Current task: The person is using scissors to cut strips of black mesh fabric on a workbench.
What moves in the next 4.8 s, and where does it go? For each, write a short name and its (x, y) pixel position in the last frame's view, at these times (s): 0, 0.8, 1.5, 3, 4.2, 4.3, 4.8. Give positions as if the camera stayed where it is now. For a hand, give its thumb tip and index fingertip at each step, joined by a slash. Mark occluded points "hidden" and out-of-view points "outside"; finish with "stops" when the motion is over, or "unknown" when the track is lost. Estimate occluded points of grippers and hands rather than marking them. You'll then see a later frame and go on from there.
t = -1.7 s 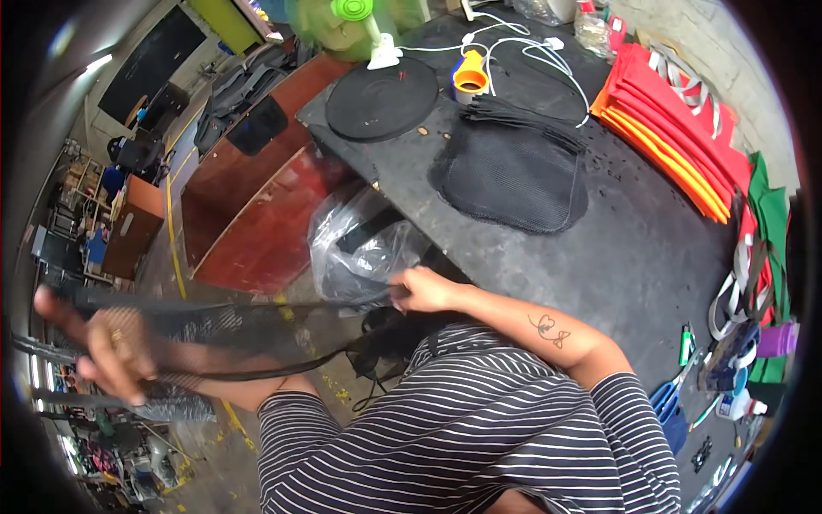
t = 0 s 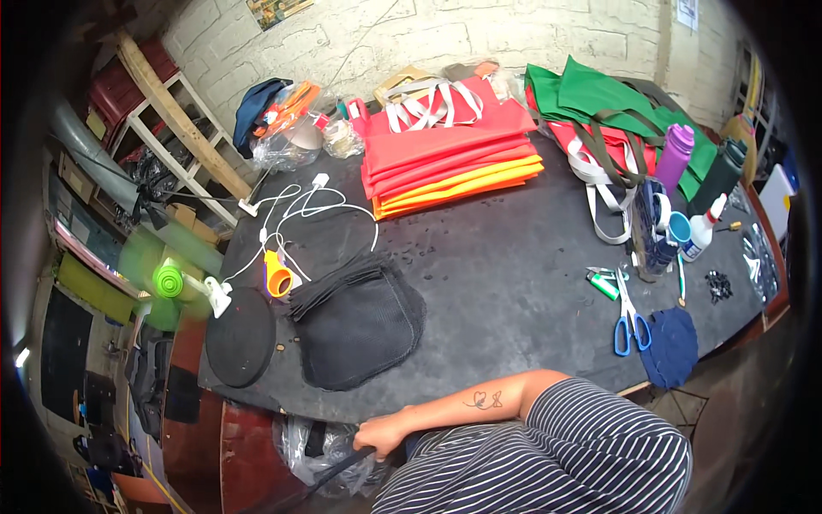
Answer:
long black mesh strip: (327, 475) (286, 447) (263, 445) (263, 457) (359, 387) (343, 398) (335, 378)
left hand: outside (190, 505)/(199, 500) (157, 486)/(176, 483) outside/(142, 493) (339, 417)/(342, 412) (255, 451)/(276, 444) (267, 428)/(244, 396)
right hand: (373, 459)/(362, 449) (373, 368)/(371, 357) (372, 410)/(367, 393) (385, 424)/(387, 404) (357, 356)/(358, 342) (377, 360)/(377, 347) (341, 343)/(347, 314)

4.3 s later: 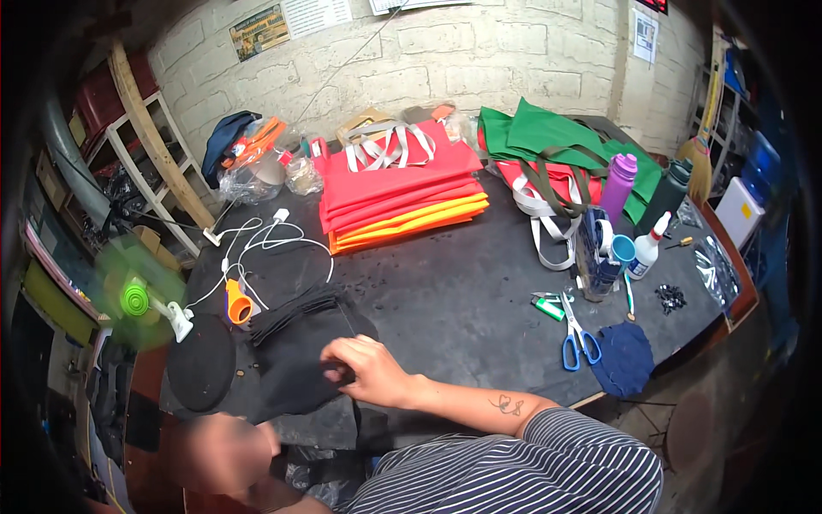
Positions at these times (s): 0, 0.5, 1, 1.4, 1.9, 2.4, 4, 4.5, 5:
long black mesh strip: (302, 405) (294, 385) (269, 462) (371, 392) (321, 435) (328, 394) (242, 474) (317, 415) (251, 501)
left hand: (220, 447)/(240, 443) (230, 434)/(208, 405) outside/(158, 509) (263, 441)/(239, 410) (304, 474)/(267, 356) (244, 394)/(205, 355) (118, 490)/(127, 470) (275, 428)/(242, 388) outside
right hand: (333, 376)/(332, 362) (300, 351)/(306, 324) (358, 408)/(348, 401) (383, 273)/(395, 265) (318, 358)/(316, 327) (314, 355)/(311, 323) (370, 472)/(358, 466) (313, 397)/(314, 385) (377, 465)/(368, 452)

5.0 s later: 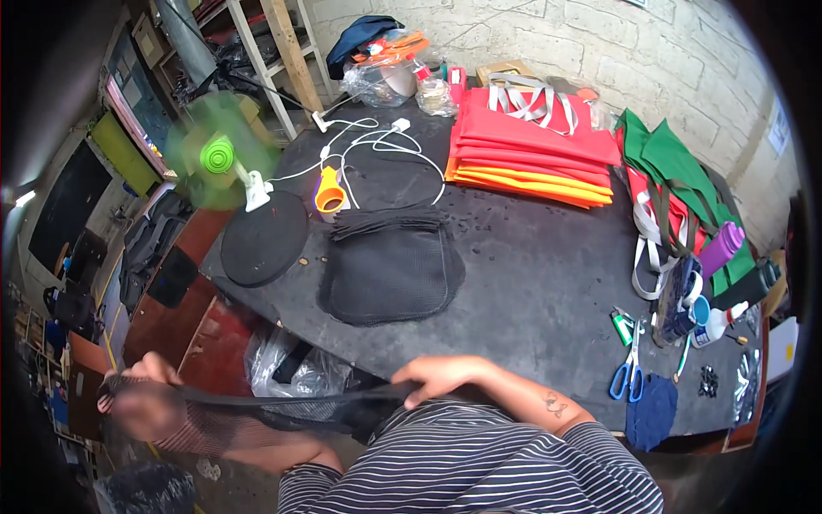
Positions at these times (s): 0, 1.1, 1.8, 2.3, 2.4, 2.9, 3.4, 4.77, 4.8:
long black mesh strip: (270, 409) (353, 309) (298, 372) (375, 323) (379, 323) (321, 372) (367, 330) (399, 284) (391, 290)
left hand: (117, 406)/(119, 401) (198, 381)/(187, 370) (172, 361)/(222, 327) (340, 355)/(322, 287) (381, 349)/(377, 333) (153, 350)/(160, 365) (327, 308)/(341, 325) (185, 334)/(165, 317) (211, 331)/(170, 297)
right hand: (410, 409)/(405, 393) (468, 282)/(462, 269) (384, 412)/(381, 397) (383, 315)/(398, 289) (368, 334)/(379, 311) (442, 334)/(438, 330) (393, 360)/(389, 342) (468, 261)/(476, 271) (470, 251)/(478, 262)

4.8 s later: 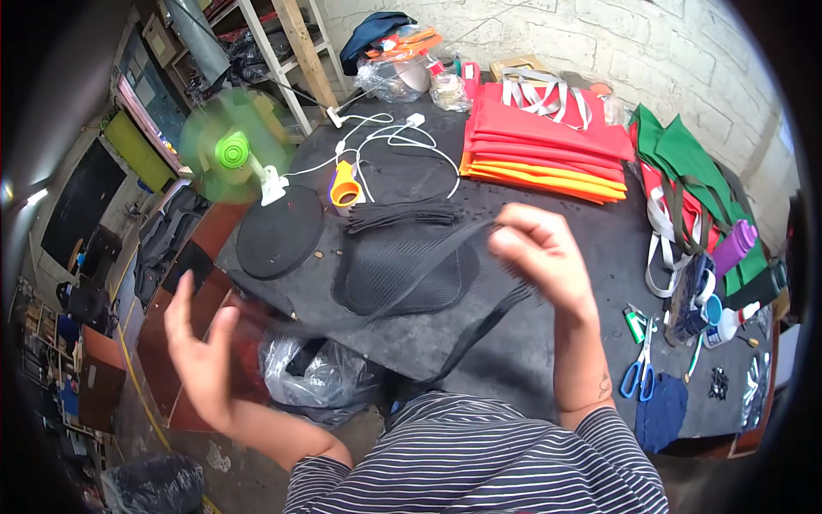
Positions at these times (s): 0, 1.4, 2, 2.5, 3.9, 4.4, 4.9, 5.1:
long black mesh strip: (411, 276) (313, 309) (392, 304) (406, 335) (343, 329) (396, 315) (359, 356) (413, 316)
left hand: (229, 313)/(190, 279) (137, 249)/(155, 262) (373, 294)/(367, 295) (150, 324)/(147, 333) (188, 297)/(246, 281) (258, 303)/(251, 279) (130, 336)/(150, 330) (222, 327)/(222, 338)
right hand: (491, 240)/(498, 251) (458, 367)/(454, 353) (422, 320)/(420, 304) (562, 270)/(559, 248) (454, 394)/(441, 391) (440, 309)/(442, 311) (561, 359)/(535, 355) (602, 267)/(587, 267)

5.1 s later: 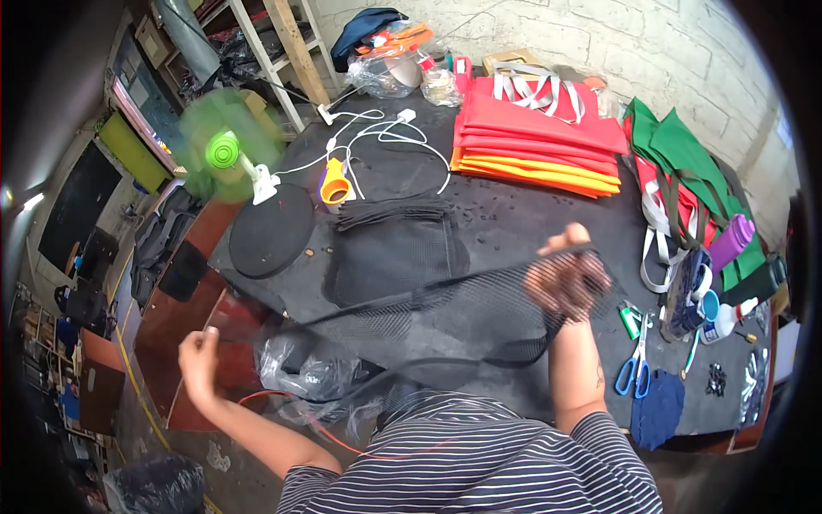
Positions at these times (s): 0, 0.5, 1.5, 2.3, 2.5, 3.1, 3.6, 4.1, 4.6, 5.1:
long black mesh strip: (398, 315) (384, 308) (523, 331) (515, 313) (516, 312) (517, 318) (506, 324) (502, 328) (509, 328) (547, 324)
blue-handled scissors: (637, 361) (637, 361) (637, 361) (637, 361) (637, 361) (637, 361) (637, 361) (637, 361) (637, 359) (656, 370)
left hand: (212, 329)/(212, 340) (220, 289)/(241, 287) (495, 352)/(493, 348) (469, 325)/(476, 316) (470, 327)/(472, 321) (478, 325)/(473, 325) (482, 316)/(479, 314) (554, 309)/(557, 292) (560, 323)/(570, 314) (579, 302)/(577, 306)
right hand: (594, 263)/(578, 263) (533, 349)/(489, 348) (561, 319)/(566, 315) (586, 333)/(591, 323) (573, 298)/(578, 291) (596, 351)/(594, 343) (530, 346)/(536, 313) (536, 356)/(544, 329) (626, 382)/(644, 376) (646, 385)/(645, 379)

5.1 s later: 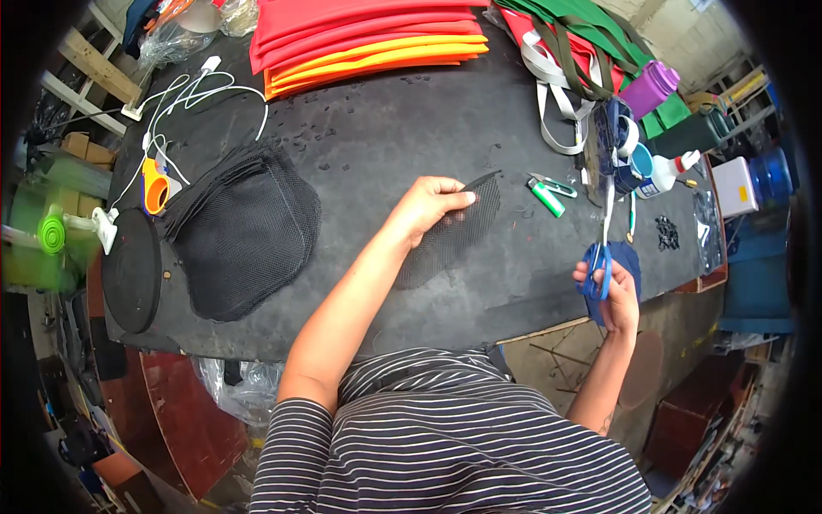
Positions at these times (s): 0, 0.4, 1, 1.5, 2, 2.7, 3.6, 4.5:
long black mesh strip: (443, 238) (443, 231) (455, 243) (453, 250) (452, 255) (459, 255) (406, 255) (400, 260)
blue-handled scissors: (602, 251) (557, 258) (518, 256) (515, 256) (526, 252) (600, 130) (453, 306) (434, 302)
left hand: (474, 198)/(474, 201) (482, 187)/(485, 187) (475, 189)/(480, 186) (475, 195)/(482, 191) (476, 202)/(482, 196) (404, 291)/(414, 301) (371, 253)/(381, 260) (372, 254)/(387, 261)
right hand: (595, 271)/(591, 262) (555, 284)/(544, 276) (512, 283)/(508, 276) (506, 282)/(506, 276) (507, 273)/(514, 271) (557, 152)/(567, 135) (456, 325)/(465, 331) (431, 318)/(442, 324)

